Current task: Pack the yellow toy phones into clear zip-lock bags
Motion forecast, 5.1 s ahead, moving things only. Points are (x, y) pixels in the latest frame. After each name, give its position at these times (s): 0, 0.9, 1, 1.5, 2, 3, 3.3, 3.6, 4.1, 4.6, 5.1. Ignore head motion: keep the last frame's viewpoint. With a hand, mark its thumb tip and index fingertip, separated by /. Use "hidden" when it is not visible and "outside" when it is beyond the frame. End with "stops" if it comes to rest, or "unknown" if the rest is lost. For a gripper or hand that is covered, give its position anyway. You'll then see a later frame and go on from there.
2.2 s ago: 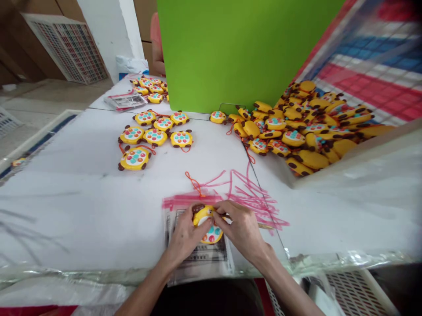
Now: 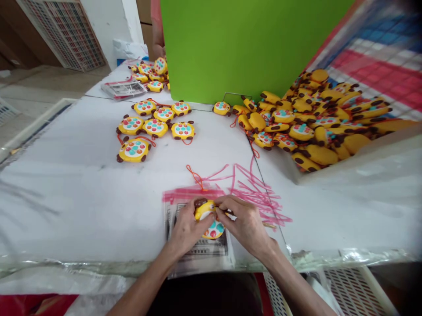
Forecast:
wooden-handled craft knife: (245, 219) (246, 220) (246, 219) (246, 219) (247, 220) (246, 218) (246, 219) (246, 218) (322, 220) (335, 224) (335, 224)
right hand: (219, 208)/(216, 213) (221, 210)/(219, 216) (221, 209)/(218, 215) (221, 209)/(218, 214) (221, 211)/(217, 215) (221, 209)/(217, 214) (221, 209)/(217, 214) (220, 209)/(216, 215) (299, 199)/(296, 201) (207, 205)/(207, 200) (219, 194)/(212, 201)

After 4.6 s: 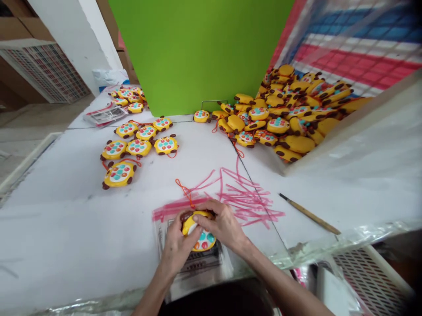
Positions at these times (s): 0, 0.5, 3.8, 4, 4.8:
yellow animal toy phone: (166, 145) (166, 145) (166, 145) (164, 143) (187, 179)
left hand: (200, 223)/(195, 212) (201, 224)/(195, 212) (166, 171)/(167, 168) unknown
right hand: (194, 217)/(193, 211) (204, 204)/(199, 212) (179, 151)/(177, 151) (167, 150)/(167, 133) (196, 174)/(193, 165)

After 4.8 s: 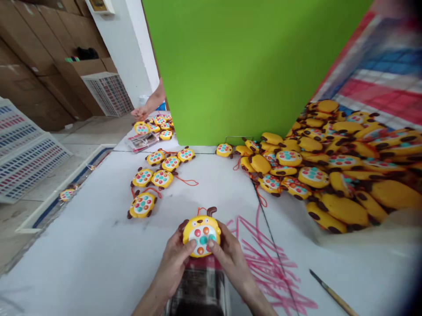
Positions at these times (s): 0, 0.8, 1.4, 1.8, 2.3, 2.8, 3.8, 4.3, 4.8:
yellow animal toy phone: (201, 236) (205, 256) (199, 256) (200, 263) (191, 251) (191, 263) hidden hidden (195, 264)
clear bag with pink strip: (198, 288) (198, 288) (198, 288) (198, 288) (198, 288) (198, 288) (193, 298) (197, 295) (196, 302)
left hand: (197, 236)/(196, 223) (208, 260)/(197, 236) (196, 263)/(195, 250) (187, 272)/(191, 260) (190, 259)/(191, 247) (182, 255)/(189, 249) unknown
right hand: (210, 239)/(209, 222) (221, 254)/(216, 239) (236, 247)/(227, 245) (225, 254)/(220, 255) (229, 238)/(223, 233) (208, 239)/(204, 242) (216, 251)/(217, 261) (215, 277)/(216, 281) (220, 268)/(217, 266)

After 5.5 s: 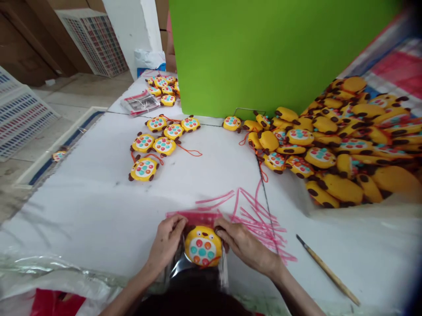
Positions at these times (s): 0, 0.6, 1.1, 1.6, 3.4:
yellow animal toy phone: (202, 247) (201, 267) (201, 267) (201, 259) outside
clear bag with pink strip: (197, 255) (196, 256) (197, 256) (195, 253) outside
left hand: (187, 219)/(190, 227) (192, 218)/(194, 221) (193, 227)/(202, 227) (183, 224)/(184, 227) (81, 178)/(83, 176)
right hand: (218, 231)/(215, 238) (210, 241)/(215, 251) (195, 222)/(194, 227) (290, 230)/(290, 235) (219, 241)/(214, 248)

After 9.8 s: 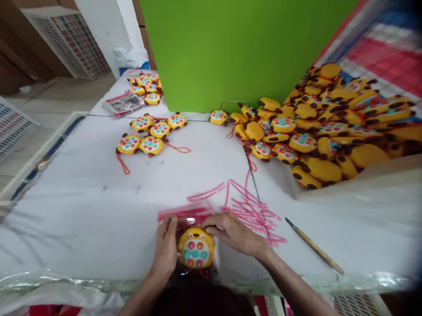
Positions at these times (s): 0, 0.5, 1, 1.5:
yellow animal toy phone: (196, 248) (190, 269) stops
clear bag with pink strip: (193, 248) (188, 257) (186, 260) (189, 263)
left hand: (180, 216)/(182, 219) (174, 222)/(174, 222) (175, 229)/(180, 231) (179, 234)/(188, 237)
right hand: (207, 228)/(198, 231) (198, 247)/(201, 254) (189, 241)/(191, 246) (182, 229)/(180, 235)

